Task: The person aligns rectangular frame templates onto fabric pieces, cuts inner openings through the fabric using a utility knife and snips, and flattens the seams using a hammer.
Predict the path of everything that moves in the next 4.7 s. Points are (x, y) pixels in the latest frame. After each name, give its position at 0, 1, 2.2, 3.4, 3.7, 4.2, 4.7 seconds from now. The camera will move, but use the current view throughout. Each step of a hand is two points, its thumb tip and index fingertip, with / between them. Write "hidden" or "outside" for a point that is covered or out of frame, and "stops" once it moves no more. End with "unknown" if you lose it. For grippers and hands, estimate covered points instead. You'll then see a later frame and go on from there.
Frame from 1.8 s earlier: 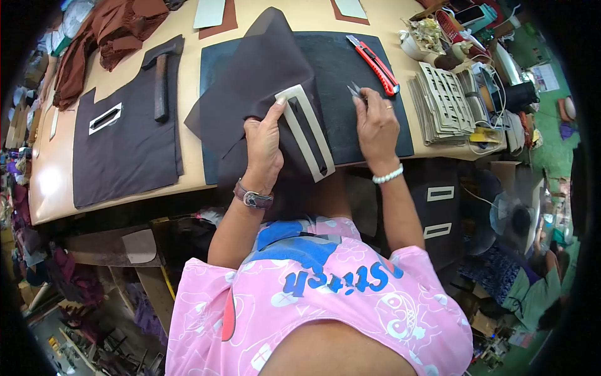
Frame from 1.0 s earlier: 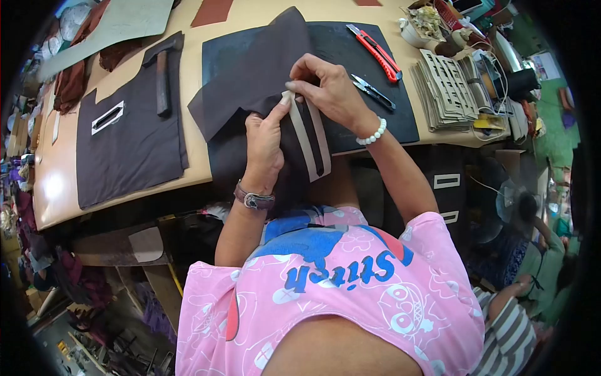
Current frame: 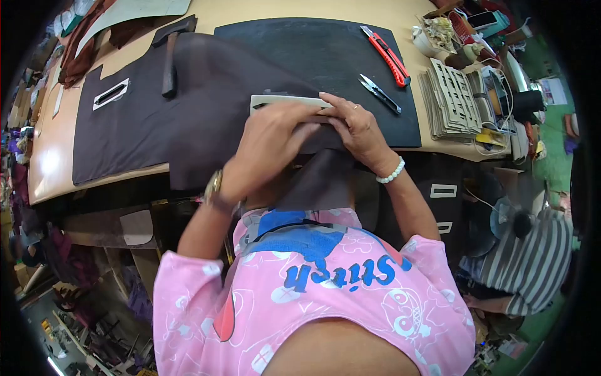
dark fabric panel with rectangular frame: (246, 108) (263, 103) (239, 110) (225, 104) (215, 83) (265, 12) (289, 61)
left hand: (315, 126)/(318, 110) (281, 120)/(289, 113) (247, 122)/(236, 107) (247, 133)/(237, 120) (263, 96)/(224, 64) (278, 40)/(286, 14) (313, 96)/(299, 80)
right hand: (332, 118)/(322, 94) (327, 111)/(332, 83) (256, 114)/(259, 73) (207, 95)/(213, 70) (187, 14)/(196, 14) (386, 4)/outside (336, 64)/(333, 48)

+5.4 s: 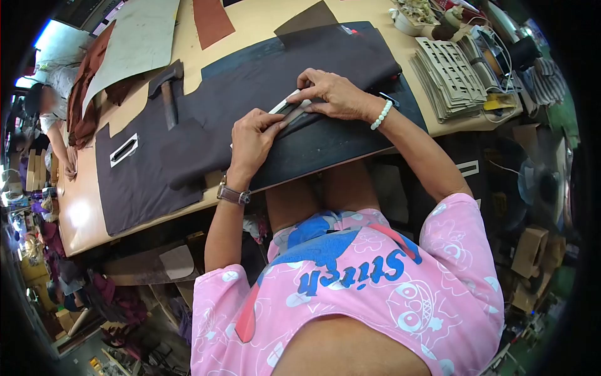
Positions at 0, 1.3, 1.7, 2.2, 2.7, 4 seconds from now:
dark fabric panel with rectangular frame: (268, 94) (251, 112) (253, 113) (251, 116) (234, 116) (150, 85)
left hand: (283, 123)/(281, 115) (246, 158)/(241, 152) (243, 160)/(233, 151) (243, 166)/(231, 153) (231, 157)/(221, 140) (80, 98)/(86, 101)
right hand: (308, 109)/(291, 102) (278, 122)/(266, 87) (249, 147)/(235, 118) (247, 151)/(232, 125) (246, 126)/(235, 94) outside

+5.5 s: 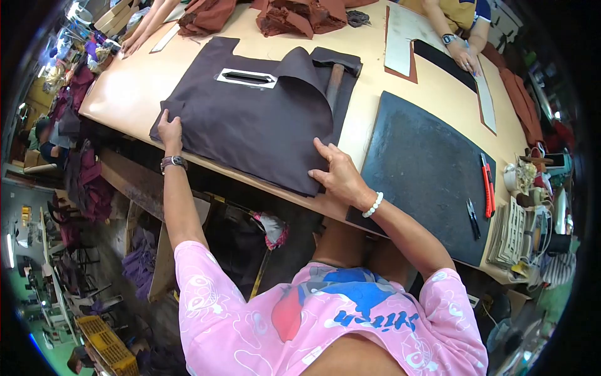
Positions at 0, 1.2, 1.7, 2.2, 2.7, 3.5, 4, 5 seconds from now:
dark fabric panel with rectangular frame: (468, 306) (468, 306) (468, 306) (468, 306) (468, 306) (468, 306) (459, 309) (446, 279)
hammer with wooden handle: (335, 83) (335, 83) (346, 81) (349, 102) (347, 85) stops
left hand: (176, 117)/(163, 108) (302, 99)/(303, 78) (310, 104)/(324, 93) (325, 91)/(326, 78) (321, 156)/(317, 136) (455, 246)/(467, 228) (450, 240)/(459, 224) (453, 258)/(455, 259)
right hand: (311, 174)/(316, 139) (367, 113)/(361, 97) (339, 82)/(351, 83) (353, 108)/(353, 90) (330, 123)/(347, 101) (447, 324)/(450, 322) (443, 315)/(449, 315) (461, 292)/(464, 289)

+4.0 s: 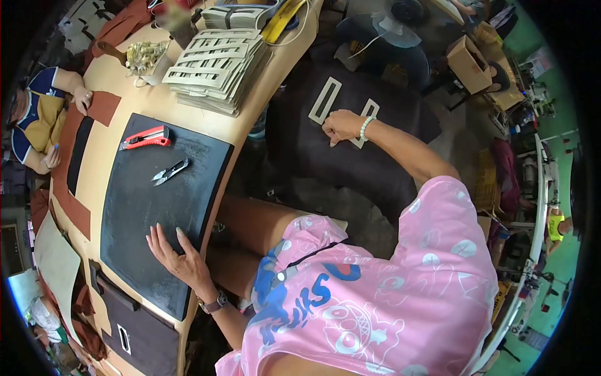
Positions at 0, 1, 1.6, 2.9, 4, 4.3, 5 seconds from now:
dark fabric panel with rectangular frame: (324, 127) (206, 259) (161, 276) (165, 259) (161, 240) stops
red utility knife: (146, 139) (146, 139) (146, 139) (146, 139) (125, 178) (132, 256) (132, 258)
left hand: (177, 233)/(158, 225) (175, 261)/(180, 249) (78, 273)/(75, 274) (202, 206)/(179, 195) (158, 260)/(128, 265) stops
right hand: (333, 147)/(336, 136) (193, 278)/(196, 259) (166, 258)/(164, 239) (159, 248)/(158, 242) (132, 182)/(130, 171) (137, 256)/(124, 253) (142, 257)/(128, 255)

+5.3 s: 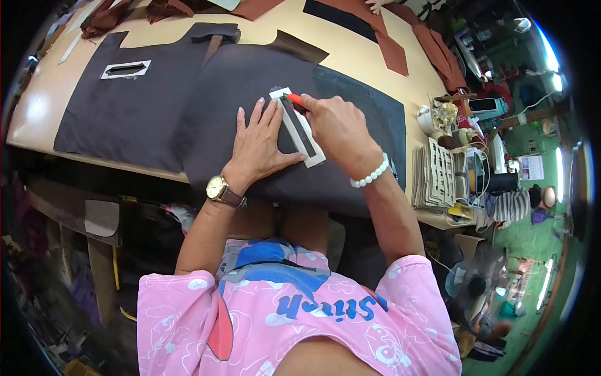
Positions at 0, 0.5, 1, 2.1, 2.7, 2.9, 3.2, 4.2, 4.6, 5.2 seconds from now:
dark fabric panel with rectangular frame: (272, 125) (272, 125) (272, 125) (272, 125) (272, 125) (272, 125) (272, 125) (277, 138) (278, 139) (282, 145)
black thread snips: (392, 171) (392, 171) (392, 171) (392, 171) (392, 171) (397, 178) (398, 177) (346, 163) (334, 167) (338, 170)
red utility knife: (299, 101) (305, 119) (328, 162) (386, 128) stops
hammer with wooden handle: (215, 42) (215, 42) (215, 42) (215, 42) (215, 42) (212, 53) (214, 52) (218, 65) stops
left hand: (300, 157)/(279, 106) (300, 156)/(277, 106) (301, 157)/(279, 105) (338, 211)/(348, 167) (231, 75)/(216, 58) (215, 83)/(213, 71) (209, 81)/(205, 75) (290, 128)/(274, 135) (306, 125)/(301, 128) (311, 136)/(300, 135)
right hand: (314, 113)/(310, 105) (323, 137)/(318, 121) (343, 183)/(338, 162) (366, 134)/(358, 146) (395, 179)/(405, 173) (391, 181)/(399, 177) (394, 181)/(401, 175) (343, 163)/(335, 152) (334, 159)/(326, 157) (338, 154)/(334, 161)

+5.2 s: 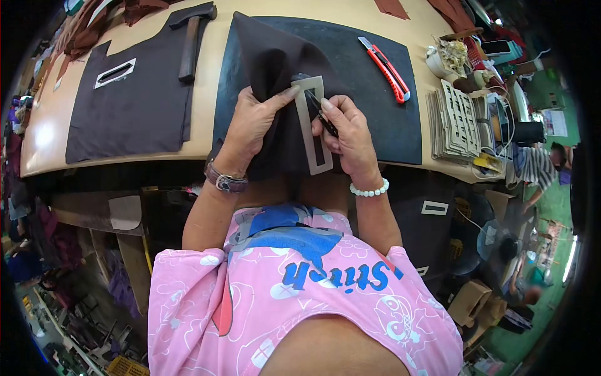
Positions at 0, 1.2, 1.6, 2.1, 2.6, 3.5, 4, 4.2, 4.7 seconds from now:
dark fabric panel with rectangular frame: (282, 105) (294, 111) (299, 110) (301, 103) (303, 100) (285, 113) (248, 134) (254, 148) (155, 69)
black thread snips: (323, 115) (319, 137) (329, 141) (337, 133) (356, 135) (362, 142) (365, 135) (394, 151) (428, 108)
left hand: (292, 86)/(285, 88) (298, 96)/(299, 97) (303, 108)/(303, 99) (310, 105)/(311, 101) (318, 100)/(322, 97) (293, 82)/(294, 72) (263, 107)/(261, 24) (290, 158)/(309, 126) (99, 68)/(109, 66)
right hand: (326, 100)/(325, 108) (327, 127)/(321, 136) (333, 124)/(331, 133) (334, 123)/(337, 131) (346, 136)/(341, 111) (343, 144)/(343, 142) (335, 127)/(337, 118) (349, 138)/(350, 130) (396, 93)/(389, 92)

